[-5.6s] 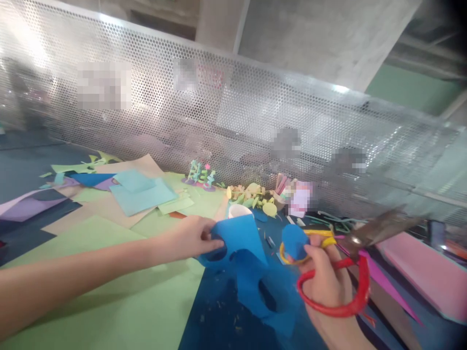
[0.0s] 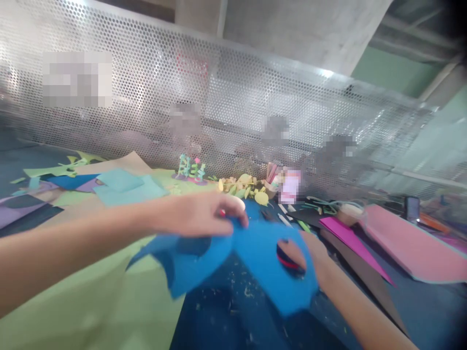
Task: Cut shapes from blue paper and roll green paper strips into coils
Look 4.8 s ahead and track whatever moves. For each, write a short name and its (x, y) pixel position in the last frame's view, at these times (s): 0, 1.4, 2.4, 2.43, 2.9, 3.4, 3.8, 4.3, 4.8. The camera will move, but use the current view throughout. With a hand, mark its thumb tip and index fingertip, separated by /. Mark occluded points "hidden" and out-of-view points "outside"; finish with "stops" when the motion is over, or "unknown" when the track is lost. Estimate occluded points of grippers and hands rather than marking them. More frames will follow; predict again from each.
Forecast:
red and yellow handled scissors: (290, 259) (287, 240) stops
blue paper sheet with round cutouts: (235, 246) (219, 274) (219, 274) (219, 274) (219, 274) (219, 286) (227, 294) stops
red and white paper cup: (233, 207) (237, 261) (245, 252) (246, 253) (239, 265) (236, 268) (249, 263) (264, 265) (263, 262)
left hand: (232, 226)/(244, 224) outside/(238, 298) outside/(245, 313) outside/(245, 313) outside/(240, 313) (215, 284)/(216, 282) (252, 296)/(243, 235) (259, 286)/(257, 239) (257, 286)/(256, 237)
right hand: (277, 236)/(284, 244) (244, 272)/(240, 242) (249, 263)/(253, 237) (251, 258)/(252, 238) (241, 268)/(234, 248) (221, 278)/(213, 247) (250, 253)/(235, 219) (283, 225)/(280, 226) (301, 212)/(304, 217)

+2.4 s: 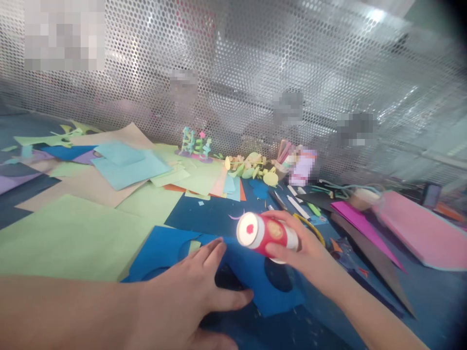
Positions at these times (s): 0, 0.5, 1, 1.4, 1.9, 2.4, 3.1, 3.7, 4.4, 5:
blue paper sheet with round cutouts: (228, 255) (228, 255) (226, 264) (232, 270) stops
red and white paper cup: (266, 235) (259, 249) (256, 252) (279, 250) (296, 252) (295, 248) (295, 252) (298, 253) (280, 252) (275, 252)
white marker pen: (298, 207) (298, 207) (298, 207) (298, 207) (298, 207) (298, 207) (297, 227) (296, 260) (252, 286) (247, 288)
left hand: outside/(257, 295) outside/(251, 294) (225, 265)/(226, 263) (270, 282)/(256, 215) (276, 271)/(273, 220) (274, 270)/(272, 218) (275, 270)/(272, 220) (280, 270)/(274, 224) (264, 271)/(269, 225) (268, 268)/(269, 225)
right hand: (267, 240)/(266, 218) (255, 250)/(247, 228) (233, 259)/(223, 226) (274, 236)/(251, 196) (297, 206)/(294, 207) (317, 194)/(320, 198) (335, 189)/(324, 183) (311, 261)/(319, 259) (271, 301)/(279, 320) (262, 312)/(262, 327)

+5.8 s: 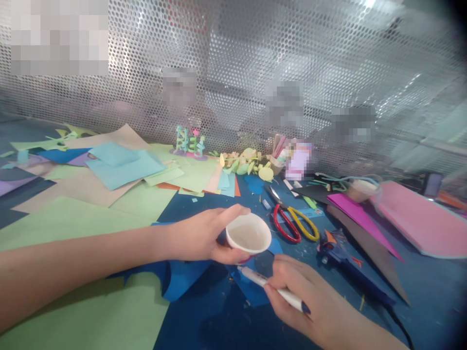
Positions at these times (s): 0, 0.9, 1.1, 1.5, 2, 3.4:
white marker pen: (274, 289) (281, 260) (286, 249) (288, 237) (274, 212) hidden
right hand: (272, 284)/(279, 305) (280, 250)/(291, 262) (283, 241)/(294, 252) (280, 233)/(291, 240) (264, 214)/(274, 216) (210, 211)/(212, 211)

